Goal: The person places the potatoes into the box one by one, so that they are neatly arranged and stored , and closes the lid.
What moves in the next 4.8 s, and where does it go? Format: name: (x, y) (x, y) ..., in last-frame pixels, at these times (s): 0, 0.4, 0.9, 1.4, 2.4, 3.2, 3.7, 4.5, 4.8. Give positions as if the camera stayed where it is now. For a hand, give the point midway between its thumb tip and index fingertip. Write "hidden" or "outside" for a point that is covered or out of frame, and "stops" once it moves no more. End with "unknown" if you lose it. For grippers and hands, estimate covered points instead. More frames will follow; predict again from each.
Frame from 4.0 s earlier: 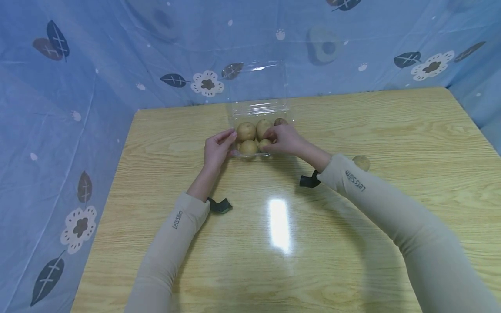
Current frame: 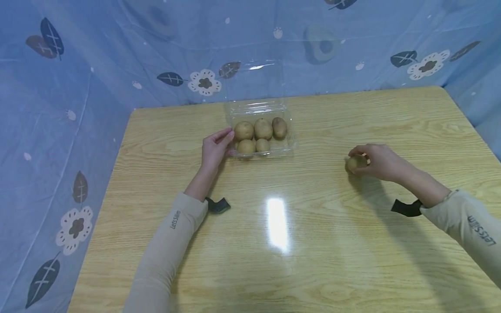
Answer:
round yellow-brown potato: (355, 163) (348, 151) (308, 140) (279, 135) (276, 142) stops
left hand: (233, 130) (233, 130) (233, 130) (233, 130) (233, 130) (234, 130) (233, 130) (220, 92) (226, 71)
right hand: (353, 164) (346, 151) (306, 141) (276, 136) (275, 140) (276, 141) (273, 136) (292, 86) (291, 79)

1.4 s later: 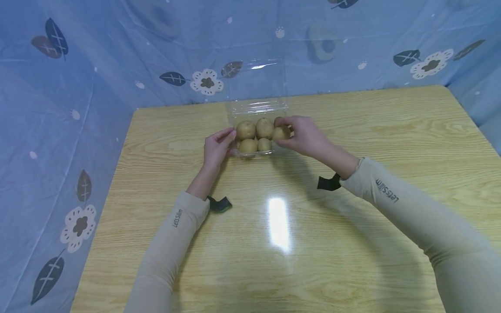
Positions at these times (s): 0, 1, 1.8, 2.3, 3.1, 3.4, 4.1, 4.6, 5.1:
clear plastic box with hinged lid: (261, 122) (261, 122) (261, 122) (261, 122) (261, 122) (262, 121) (265, 130) stops
left hand: (235, 129) (235, 129) (236, 129) (235, 129) (222, 91) (228, 71) (228, 112) (234, 138) (234, 140)
right hand: (278, 135) (277, 139) (278, 140) (275, 136) (294, 85) (293, 79) (302, 109) (302, 133) (302, 136)

